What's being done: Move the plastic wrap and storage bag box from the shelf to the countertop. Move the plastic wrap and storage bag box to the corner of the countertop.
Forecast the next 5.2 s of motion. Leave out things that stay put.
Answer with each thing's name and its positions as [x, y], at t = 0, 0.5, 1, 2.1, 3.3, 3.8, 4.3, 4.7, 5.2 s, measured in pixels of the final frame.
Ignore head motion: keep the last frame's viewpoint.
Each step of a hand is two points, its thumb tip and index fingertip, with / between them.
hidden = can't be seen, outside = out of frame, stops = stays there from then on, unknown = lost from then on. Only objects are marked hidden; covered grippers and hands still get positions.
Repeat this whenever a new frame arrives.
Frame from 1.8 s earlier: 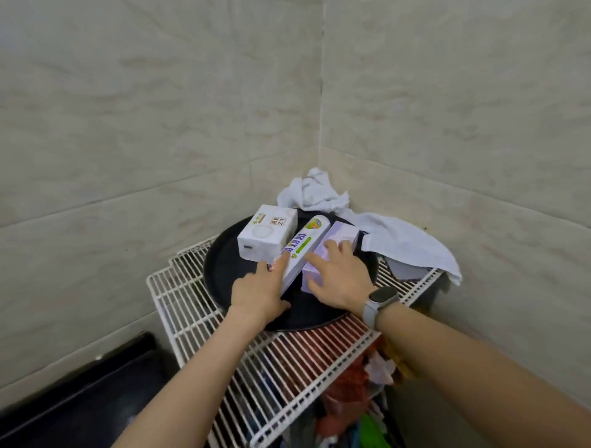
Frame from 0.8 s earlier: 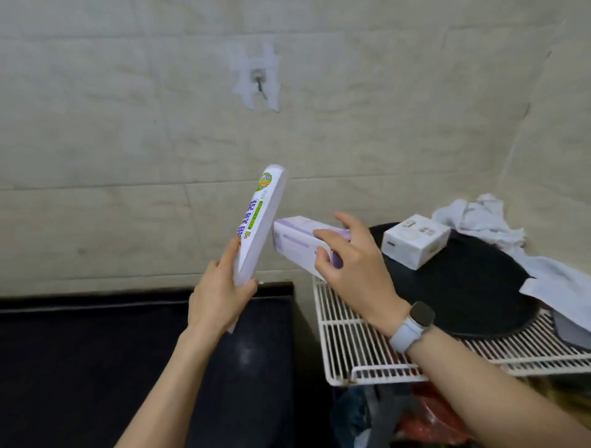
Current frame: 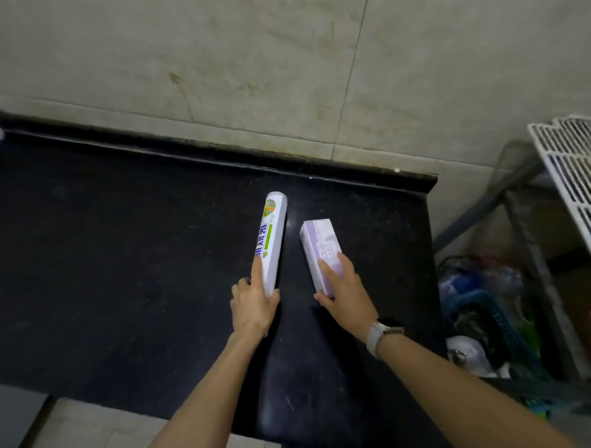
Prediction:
printed plastic wrap sleeve: [268, 251] [282, 245] [306, 197] [306, 197] [234, 232] [194, 294] outside outside outside
purple storage bag box: [322, 254] [312, 239] [314, 218] [314, 218] [309, 230] [272, 268] [9, 404] outside outside
boxy white tissue pack: outside outside outside outside [358, 233] [358, 233] hidden hidden hidden
left hand: [276, 287]/[252, 254] [292, 262]/[277, 234] [559, 132]/[568, 108] outside [253, 259]/[220, 225] [213, 322]/[178, 279] outside outside outside
right hand: [316, 290]/[319, 256] [324, 251]/[319, 235] outside outside [294, 244]/[306, 220] [275, 292]/[278, 256] [12, 416]/[6, 387] outside outside

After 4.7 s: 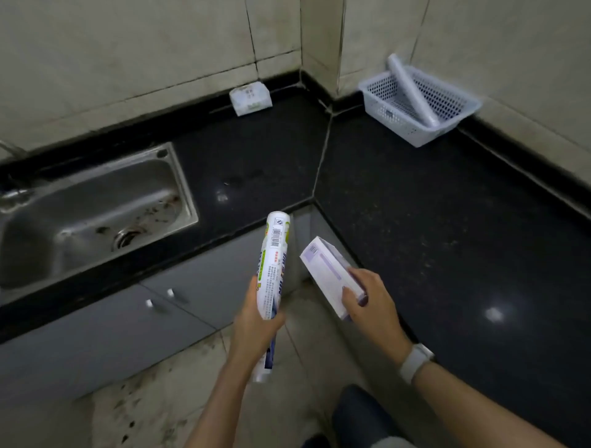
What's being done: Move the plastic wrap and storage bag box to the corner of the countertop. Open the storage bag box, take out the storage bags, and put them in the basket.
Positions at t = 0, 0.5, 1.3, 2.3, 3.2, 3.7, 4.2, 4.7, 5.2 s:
printed plastic wrap sleeve: [271, 288] [296, 185] [301, 161] stops
purple storage bag box: [331, 275] [336, 162] [346, 133] [360, 147] [357, 164] [351, 159] [345, 158] [346, 152] [362, 157]
white bundle of storage bags: hidden hidden hidden hidden [361, 149] [351, 140] [345, 140] [345, 132] [360, 142]
left hand: [282, 313]/[266, 272] [298, 174]/[286, 148] [334, 129]/[334, 94] [344, 141]/[362, 121] [352, 143]/[362, 128] [347, 124]/[360, 115] [345, 145]/[352, 114] [347, 147]/[351, 124] [358, 152]/[368, 130]
right hand: [343, 288]/[350, 266] [341, 160]/[347, 151] [351, 111]/[369, 96] [383, 116]/[379, 117] [380, 152]/[376, 150] [376, 155]/[373, 151] [364, 150]/[366, 146] [359, 131]/[358, 120] [359, 139]/[356, 134]

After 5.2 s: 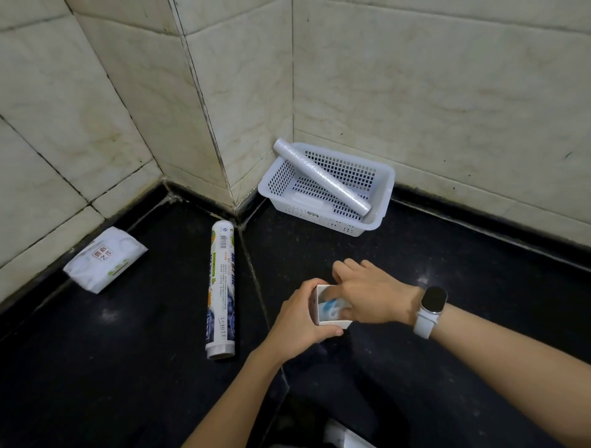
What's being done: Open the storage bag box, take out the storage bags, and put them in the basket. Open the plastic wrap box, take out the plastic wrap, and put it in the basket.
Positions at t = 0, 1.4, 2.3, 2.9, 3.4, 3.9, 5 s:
printed plastic wrap sleeve: [221, 289] [221, 289] [221, 289] [224, 310] [249, 275] [252, 270] [228, 226]
purple storage bag box: [331, 308] [278, 300] stops
white bundle of storage bags: [331, 308] [326, 187] [302, 206] stops
left hand: [344, 334]/[331, 284] [287, 212]/[278, 192] [283, 217]/[278, 190] [238, 269]/[208, 249] [266, 261]/[260, 227] [258, 246]/[259, 237] [206, 203]/[204, 204]
right hand: [331, 307]/[317, 292] [348, 195]/[348, 194] [322, 210]/[318, 199] [284, 232]/[276, 227] [274, 212]/[271, 209] [289, 212]/[285, 214] [311, 188]/[305, 183]

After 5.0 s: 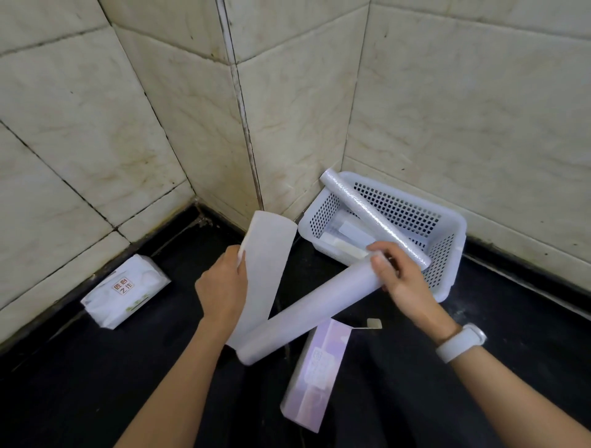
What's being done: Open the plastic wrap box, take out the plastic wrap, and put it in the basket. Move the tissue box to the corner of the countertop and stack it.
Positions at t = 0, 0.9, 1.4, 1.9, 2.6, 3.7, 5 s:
printed plastic wrap sleeve: [260, 275] [249, 315] stops
thick plastic wrap roll: [314, 308] [332, 244] [357, 187] [358, 223] [367, 215] hidden hidden
left hand: [239, 253]/[236, 251] [320, 220]/[300, 212] [358, 198]/[352, 172] [329, 240]/[309, 214] [332, 239]/[321, 216] unknown
right hand: [370, 254]/[364, 249] [421, 266]/[416, 264] [377, 230]/[391, 203] [372, 240]/[383, 222] [404, 241]/[405, 222] unknown

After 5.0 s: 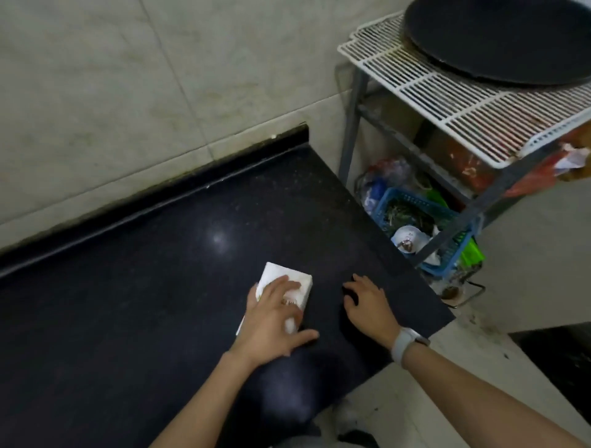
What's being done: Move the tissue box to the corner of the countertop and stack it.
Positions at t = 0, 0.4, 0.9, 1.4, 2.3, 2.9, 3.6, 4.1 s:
boxy white tissue pack: [279, 297] [256, 431] outside hidden outside outside outside outside
left hand: [315, 335]/[301, 320] [275, 436]/[232, 378] outside unknown
right hand: [346, 293]/[343, 279] [301, 387]/[285, 343] outside unknown

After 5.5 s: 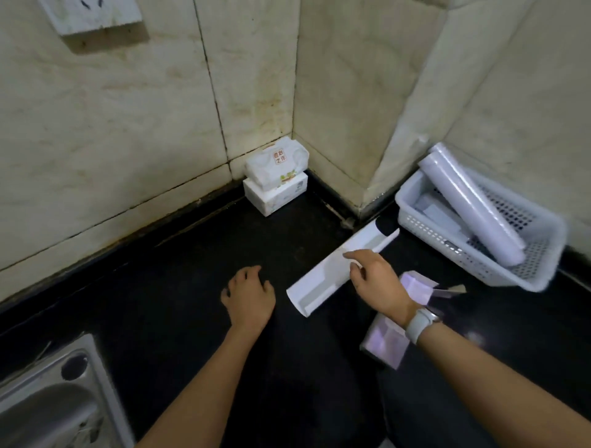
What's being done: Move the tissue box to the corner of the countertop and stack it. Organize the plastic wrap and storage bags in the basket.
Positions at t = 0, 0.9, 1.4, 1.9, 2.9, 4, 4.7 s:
thick plastic wrap roll: [472, 210] [470, 189] [479, 177] [499, 169] [492, 183] [491, 167] [491, 171]
thin shiny plastic wrap roll: [480, 195] [480, 195] [475, 187] [469, 180] [456, 185] [465, 181] [462, 183]
clear folded plastic bags: [441, 214] [441, 214] [441, 214] [441, 214] [441, 214] [447, 224] [447, 232]
left hand: [265, 281]/[256, 264] [447, 226]/[434, 228] [442, 227]/[434, 228] [444, 225]/[434, 224] [444, 223]/[437, 214] [439, 214]/[434, 207] [428, 215]/[433, 215]
right hand: [353, 265]/[344, 254] [469, 229]/[483, 209] [474, 218]/[489, 201] [496, 199]/[512, 181] [466, 231]/[479, 193] [487, 226]/[490, 190] [484, 226]/[489, 192]

